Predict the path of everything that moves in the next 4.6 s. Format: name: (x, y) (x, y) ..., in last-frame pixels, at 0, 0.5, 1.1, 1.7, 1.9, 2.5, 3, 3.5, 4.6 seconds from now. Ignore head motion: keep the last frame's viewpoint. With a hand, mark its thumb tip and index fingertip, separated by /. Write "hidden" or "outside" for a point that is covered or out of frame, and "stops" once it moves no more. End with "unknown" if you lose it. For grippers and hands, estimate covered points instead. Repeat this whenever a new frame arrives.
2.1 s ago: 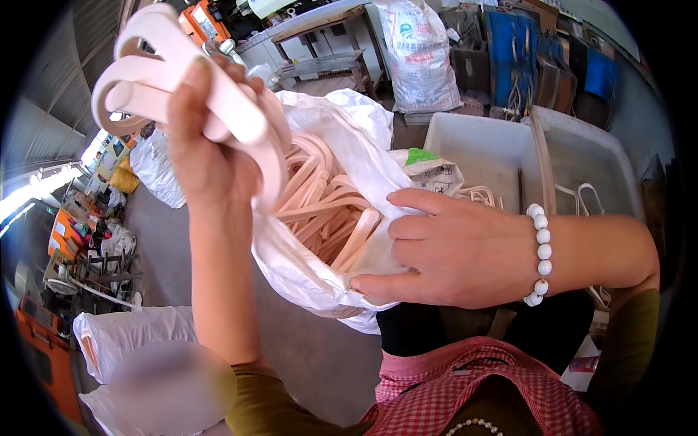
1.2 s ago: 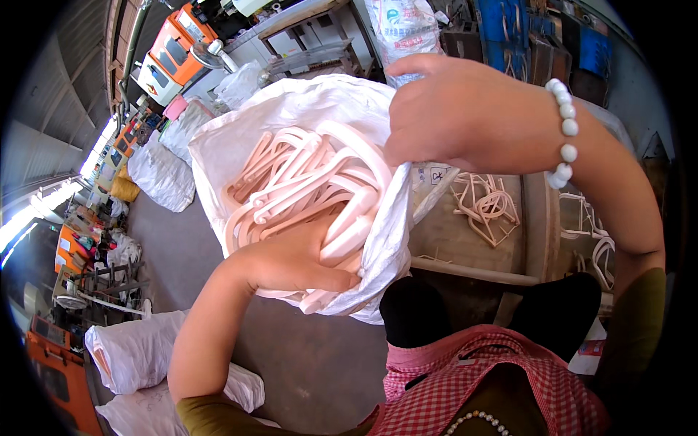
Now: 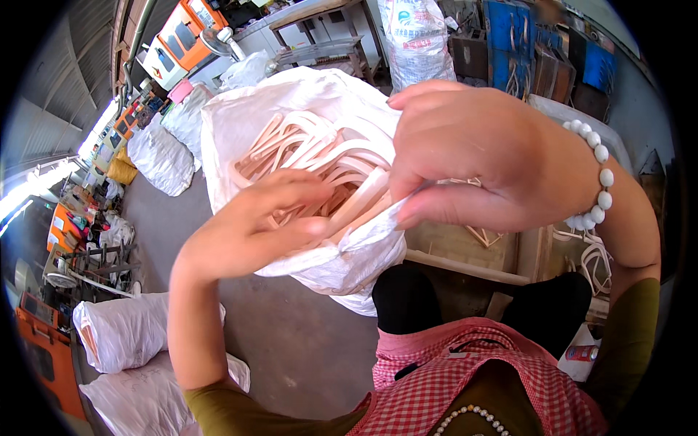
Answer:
bundle of pink plastic handles: (344, 180) (295, 148) hidden hidden hidden hidden hidden hidden hidden
large white woven sack: (311, 196) (314, 187) (295, 209) stops
bundle of pink plastic handles: (487, 202) (487, 202) (487, 202) (478, 207) (479, 208) (493, 192) (519, 170) (539, 166) (504, 199)
left hand: (319, 232)/(328, 200) (221, 250)/(206, 244) (477, 271)/(482, 244) (496, 277)/(502, 255) (497, 272)/(502, 252) (484, 227)/(478, 218) (471, 199)/(463, 184) (500, 217)/(492, 192) (475, 165)/(494, 178)
right hand: (423, 218)/(425, 201) (418, 103)/(405, 75) (493, 150)/(486, 140) (471, 232)/(481, 217) (470, 239)/(477, 232) (499, 198)/(493, 199) (539, 163)/(526, 157) (586, 135)/(566, 120) (507, 216)/(496, 209)

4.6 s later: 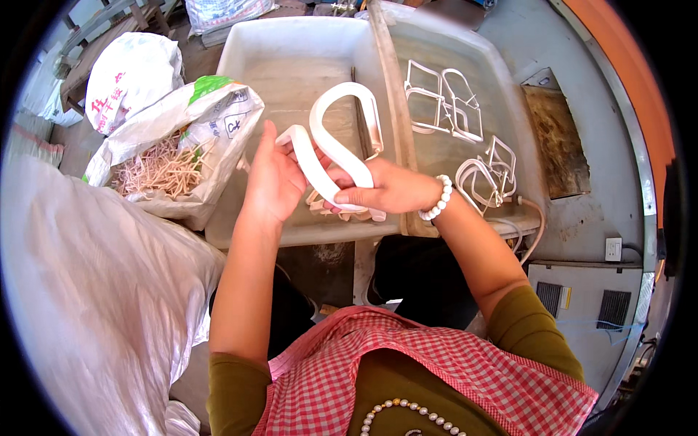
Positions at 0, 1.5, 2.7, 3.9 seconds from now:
bundle of pink plastic handles: (333, 158) (355, 194) (349, 200) (320, 206)
left hand: (273, 121)/(312, 128) (375, 200)/(369, 194) (298, 174)/(302, 166) (244, 216)/(255, 200)
right hand: (341, 198)/(321, 184) (348, 157)/(342, 166) (376, 163)/(370, 144) (347, 203)/(335, 180)

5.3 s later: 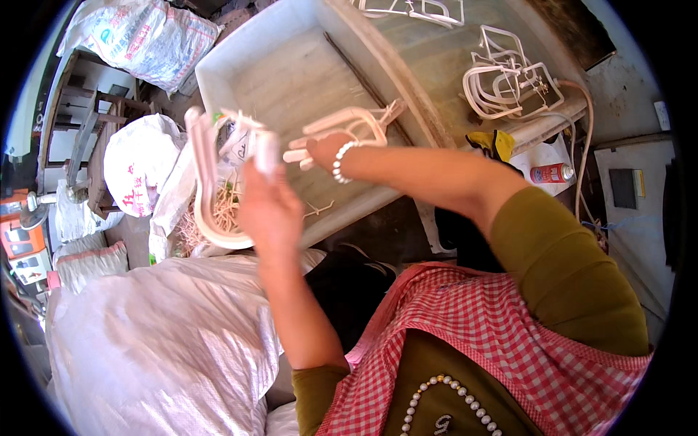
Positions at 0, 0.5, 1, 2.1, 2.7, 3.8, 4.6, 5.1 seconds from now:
bundle of pink plastic handles: (229, 180) (299, 174) (313, 151) (262, 169) (276, 177) (293, 157) (301, 162) (280, 171)
left hand: (276, 172)/(260, 170) (272, 156)/(269, 154) (324, 143)/(302, 128) (221, 185)/(219, 165) (208, 230)/(214, 184) (259, 164)/(260, 154) (264, 147)/(269, 139) (239, 171)/(248, 153)
right hand: (311, 149)/(316, 152) (294, 133)/(310, 141) (287, 110)/(271, 137) (328, 147)/(334, 132) (334, 160)/(318, 144) (339, 70)/(354, 69) (320, 117)/(322, 109) (304, 160)/(300, 149)

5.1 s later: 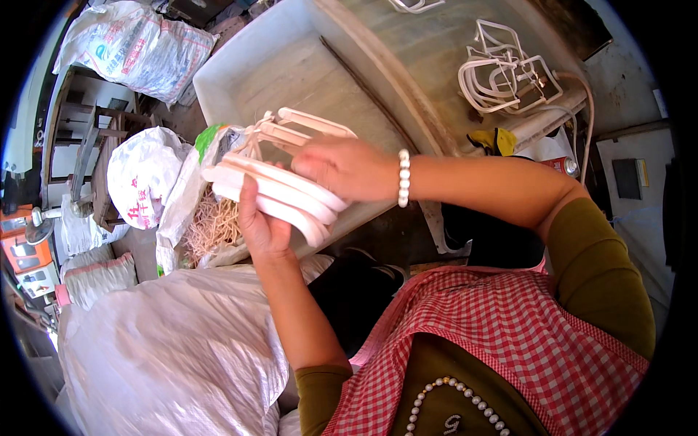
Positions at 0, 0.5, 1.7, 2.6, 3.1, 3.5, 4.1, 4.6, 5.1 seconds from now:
bundle of pink plastic handles: (281, 180) (309, 205) (265, 180) (305, 164) (291, 177) (300, 186) (288, 189) (272, 185) (288, 178)
thin pink plastic sprues: hidden hidden hidden hidden (289, 138) (275, 176) (287, 151) (349, 93) (321, 107)
left hand: (241, 181)/(249, 163) (246, 249)/(250, 218) (235, 177)/(226, 165) (285, 164)/(277, 144) (366, 180)/(339, 158) (364, 174)/(347, 153) (365, 178)/(345, 159) (344, 174)/(322, 158) (350, 165)/(318, 146)
right hand: (304, 168)/(301, 157) (339, 117)/(316, 74) (348, 100)/(346, 105) (299, 147)/(286, 131) (310, 85)/(307, 107) (308, 148)/(304, 142) (325, 135)/(320, 126) (342, 79)/(351, 91) (337, 125)/(307, 105)

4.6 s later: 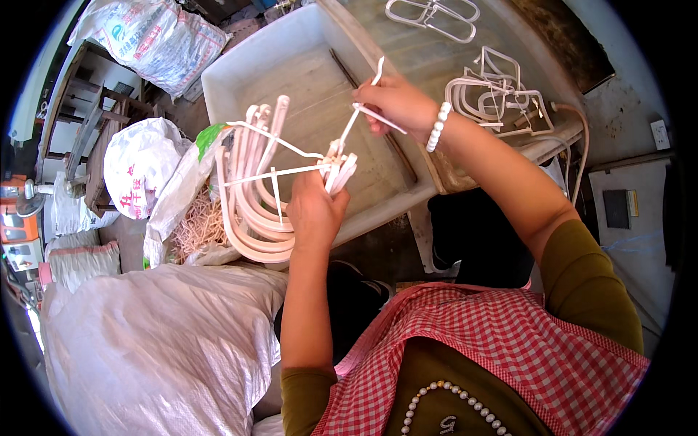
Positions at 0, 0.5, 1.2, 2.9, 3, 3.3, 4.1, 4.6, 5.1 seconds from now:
bundle of pink plastic handles: (273, 191) (289, 185) (307, 184) (291, 190) (292, 190) (304, 190) (300, 185) (299, 190) (315, 185)
thin pink plastic sprues: (358, 109) (333, 120) (349, 97) (349, 110) (347, 109) (349, 112) (382, 117) (352, 120) (339, 125)
left hand: (343, 187)/(324, 170) (351, 179)/(322, 158) (370, 191)/(345, 167) (353, 178)/(322, 161) (353, 178)/(322, 160) (358, 180)/(334, 161) (366, 192)/(347, 171) (344, 175)/(319, 161) (379, 205)/(370, 176)
right hand: (353, 95)/(360, 108) (346, 138)/(319, 116) (339, 113)/(343, 109) (350, 97)/(327, 108) (350, 100)/(327, 109) (359, 127)/(329, 115) (370, 105)/(377, 120) (337, 125)/(329, 112) (326, 118)/(331, 130)

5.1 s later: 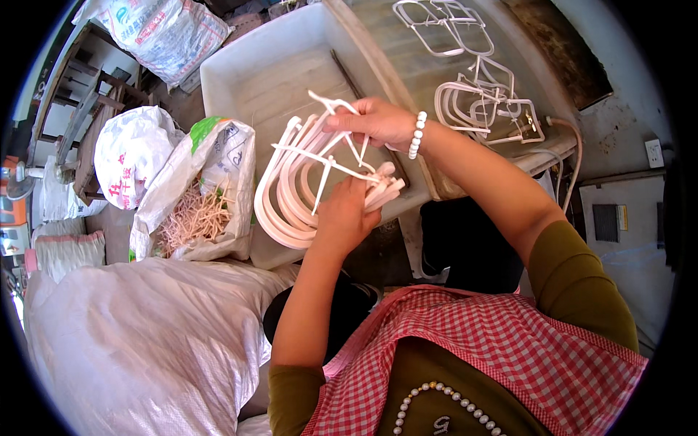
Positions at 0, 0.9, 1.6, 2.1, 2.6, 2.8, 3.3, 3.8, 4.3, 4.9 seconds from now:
bundle of pink plastic handles: (311, 185) (311, 193) (321, 205) (333, 220) (314, 189) (331, 186) (331, 192) (326, 190) (334, 171) (370, 231)
thin pink plastic sprues: (340, 125) (340, 160) (336, 159) (110, 168) hidden hidden hidden hidden hidden hidden
left hand: (374, 209)/(367, 179) (376, 220)/(369, 191) (349, 168)/(337, 152) (360, 169)/(344, 145) (335, 156)/(327, 146) (335, 151)/(331, 141) (330, 160)/(327, 148) (306, 160)/(307, 158) (240, 164)/(301, 158) (383, 282)/(412, 218)
right hand: (328, 118)/(332, 130) (326, 164)/(327, 159) (342, 169)/(339, 155) (117, 191)/(125, 165) (308, 128)/(314, 101) (337, 179)/(332, 169) (350, 195)/(332, 187) (360, 180)/(357, 175) (415, 187)/(395, 185) (373, 224)/(347, 214)

